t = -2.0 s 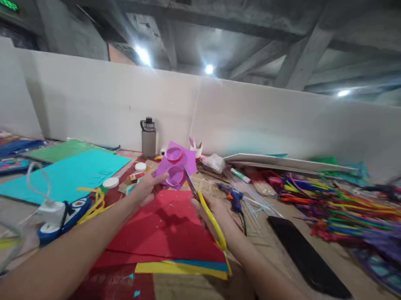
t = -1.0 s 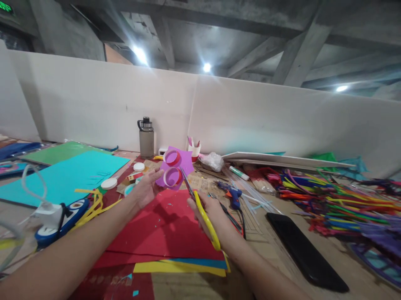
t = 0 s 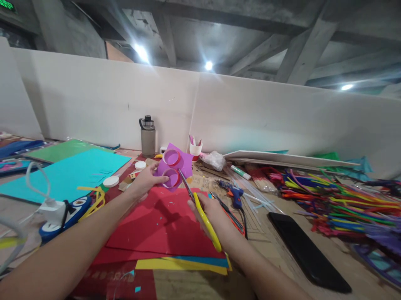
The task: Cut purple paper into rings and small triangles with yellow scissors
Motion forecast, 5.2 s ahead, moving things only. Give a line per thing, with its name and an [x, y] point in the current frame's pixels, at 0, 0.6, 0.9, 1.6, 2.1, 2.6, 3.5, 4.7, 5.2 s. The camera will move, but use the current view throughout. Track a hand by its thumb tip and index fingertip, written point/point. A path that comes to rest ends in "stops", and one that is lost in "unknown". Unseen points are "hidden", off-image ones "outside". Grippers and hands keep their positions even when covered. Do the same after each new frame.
purple paper piece with ring: [170, 178] [167, 181] [164, 182] [167, 176] [167, 178] [167, 179] [165, 181] [167, 183] [171, 186]
purple paper piece with ring: [174, 157] [173, 160] [174, 164] [180, 160] [184, 164] [184, 167] [186, 173] [188, 175] [190, 179]
left hand: [170, 179]/[167, 165] [167, 182]/[169, 165] [163, 182]/[167, 165] [174, 175]/[171, 170] [176, 178]/[175, 169] [175, 180]/[175, 169] [173, 184]/[176, 173] [174, 186]/[178, 176] [177, 189]/[182, 178]

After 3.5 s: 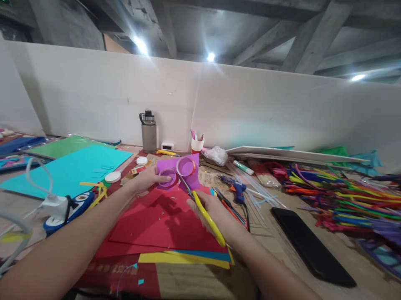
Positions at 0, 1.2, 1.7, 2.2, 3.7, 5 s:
yellow-handled scissors: hidden [195, 199] hidden hidden [206, 186] [206, 188]
purple paper piece with ring: [167, 177] [168, 179] [172, 181] [172, 186] [174, 199] [171, 183]
purple paper piece with ring: [187, 168] [190, 170] [193, 174] [191, 196] stops
left hand: [174, 179]/[177, 169] [176, 181]/[179, 172] [179, 185]/[184, 173] [179, 188]/[182, 182] [175, 206]/[188, 194] [179, 186]/[181, 176]

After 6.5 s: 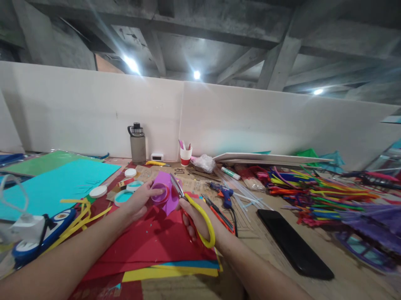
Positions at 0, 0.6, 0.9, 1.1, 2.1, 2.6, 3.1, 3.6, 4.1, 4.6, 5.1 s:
yellow-handled scissors: [188, 200] [188, 197] [224, 185] [215, 189] [184, 203] stops
purple paper piece with ring: [160, 191] [156, 183] [158, 185] [157, 184] [160, 186] stops
left hand: [168, 190]/[166, 183] [160, 181]/[158, 178] [163, 184]/[161, 181] [161, 182]/[160, 179] [166, 184]/[162, 179] [165, 184]/[162, 179] [167, 185]/[164, 180] [168, 185]/[165, 180] stops
right hand: [181, 199]/[178, 211] [181, 198]/[182, 202] [218, 176]/[211, 176] unknown

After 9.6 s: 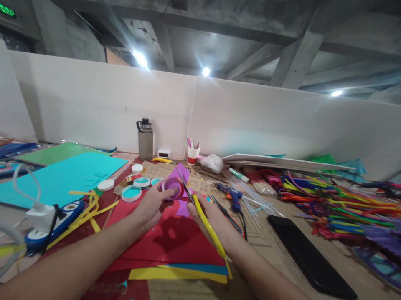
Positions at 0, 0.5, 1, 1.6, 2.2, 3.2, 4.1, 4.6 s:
left hand: [180, 188]/[176, 182] [180, 188]/[176, 183] [179, 188]/[176, 183] [178, 189]/[176, 184] [179, 190]/[176, 185] [173, 178]/[176, 181] [178, 184]/[176, 181] [181, 185]/[177, 182]

